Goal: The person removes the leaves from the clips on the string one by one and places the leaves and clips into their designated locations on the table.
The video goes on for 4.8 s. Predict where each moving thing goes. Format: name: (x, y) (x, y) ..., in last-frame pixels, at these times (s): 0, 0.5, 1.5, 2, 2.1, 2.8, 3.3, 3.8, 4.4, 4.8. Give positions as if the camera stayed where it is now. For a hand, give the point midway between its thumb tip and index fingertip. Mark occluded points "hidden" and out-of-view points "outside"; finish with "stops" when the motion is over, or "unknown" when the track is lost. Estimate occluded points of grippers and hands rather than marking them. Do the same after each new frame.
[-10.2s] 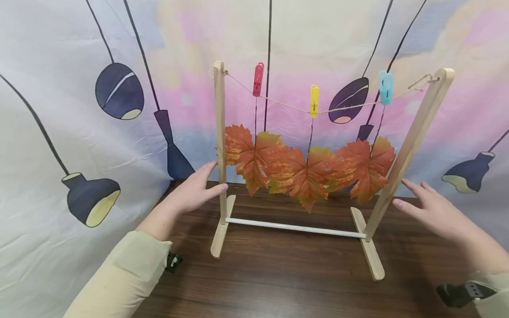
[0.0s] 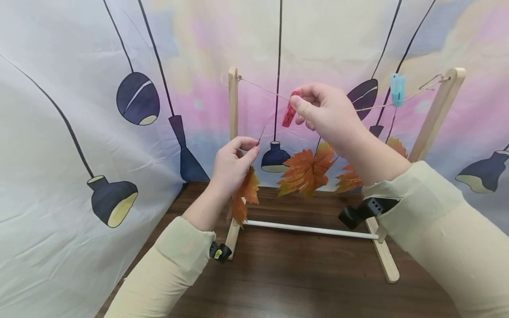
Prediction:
red clothespin: (291, 110) (296, 126) (311, 152) (322, 168) (325, 174) (336, 188) (337, 193) (336, 199) (338, 202) (344, 205)
orange maple leaf: (245, 193) (241, 200) (235, 211) (232, 217) (233, 218) (237, 224) (235, 227) (234, 229) (229, 236) (223, 241)
left hand: (253, 146) (254, 157) (253, 169) (255, 180) (256, 181) (263, 191) (264, 200) (261, 202) (260, 202) (253, 212)
right hand: (283, 99) (291, 118) (311, 153) (323, 171) (325, 175) (335, 186) (336, 192) (335, 198) (337, 202) (344, 205)

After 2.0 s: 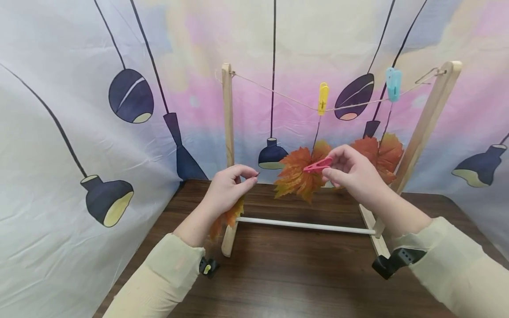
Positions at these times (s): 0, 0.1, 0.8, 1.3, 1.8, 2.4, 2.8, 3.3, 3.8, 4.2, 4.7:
red clothespin: (318, 165) (321, 170) (332, 185) (333, 190) (333, 195) (334, 199) (341, 202) (346, 206) (349, 208) (351, 213) (350, 220)
orange maple leaf: (228, 216) (229, 216) (233, 223) (231, 225) (230, 227) (225, 234) (219, 240) (215, 244) (212, 246) (210, 248) (207, 252)
left hand: (251, 178) (251, 179) (259, 189) (261, 197) (258, 199) (256, 200) (249, 210) (243, 215) (240, 215) (238, 219) (235, 225)
right hand: (319, 167) (321, 172) (332, 183) (333, 189) (331, 194) (334, 198) (340, 201) (347, 205) (350, 208) (351, 214) (351, 220)

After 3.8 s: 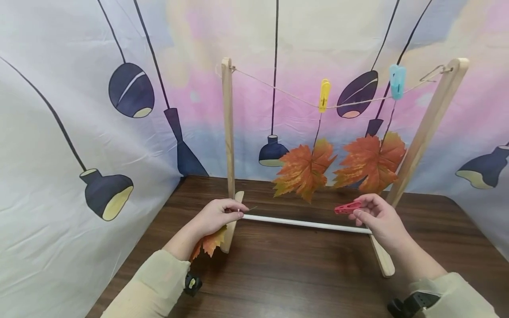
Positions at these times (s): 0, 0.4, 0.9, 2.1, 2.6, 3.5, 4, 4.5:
red clothespin: (348, 208) (351, 212) (350, 220) (353, 237) (351, 243) (349, 254) (346, 260) (345, 267)
orange maple leaf: (209, 242) (207, 244) (205, 248) (197, 253) (196, 253) (193, 254) stops
left hand: (238, 212) (236, 216) (233, 222) (232, 232) (234, 236) (233, 245) (231, 248) (232, 250)
right hand: (350, 208) (351, 214) (350, 220) (353, 240) (351, 245) (351, 258) (348, 262) (346, 267)

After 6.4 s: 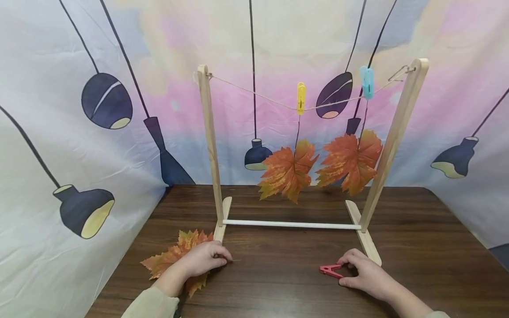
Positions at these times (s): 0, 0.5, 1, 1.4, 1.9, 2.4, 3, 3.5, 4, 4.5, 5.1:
orange maple leaf: (182, 260) (177, 259) (168, 265) (174, 271) stops
left hand: (223, 263) (222, 262) (223, 259) (223, 250) (228, 240) (235, 231) (237, 213) (240, 200) (241, 189) (241, 179) (244, 170)
right hand: (331, 275) (331, 275) (332, 270) (334, 258) (337, 243) (335, 232) (333, 218) (331, 207) (332, 195) (330, 186) (326, 175)

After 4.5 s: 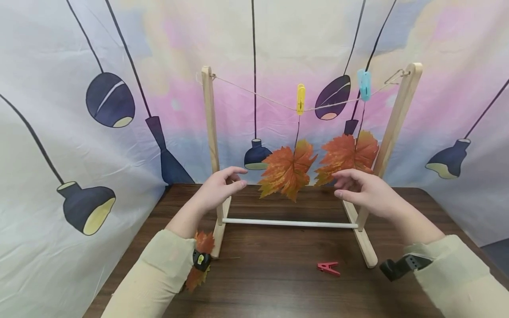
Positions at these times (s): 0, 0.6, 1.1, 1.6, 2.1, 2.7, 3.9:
left hand: (241, 177) (244, 169) (251, 161) (257, 152) (271, 141) (277, 134) (292, 119)
right hand: (328, 185) (324, 174) (317, 165) (315, 157) (313, 144) (311, 129) (305, 97)

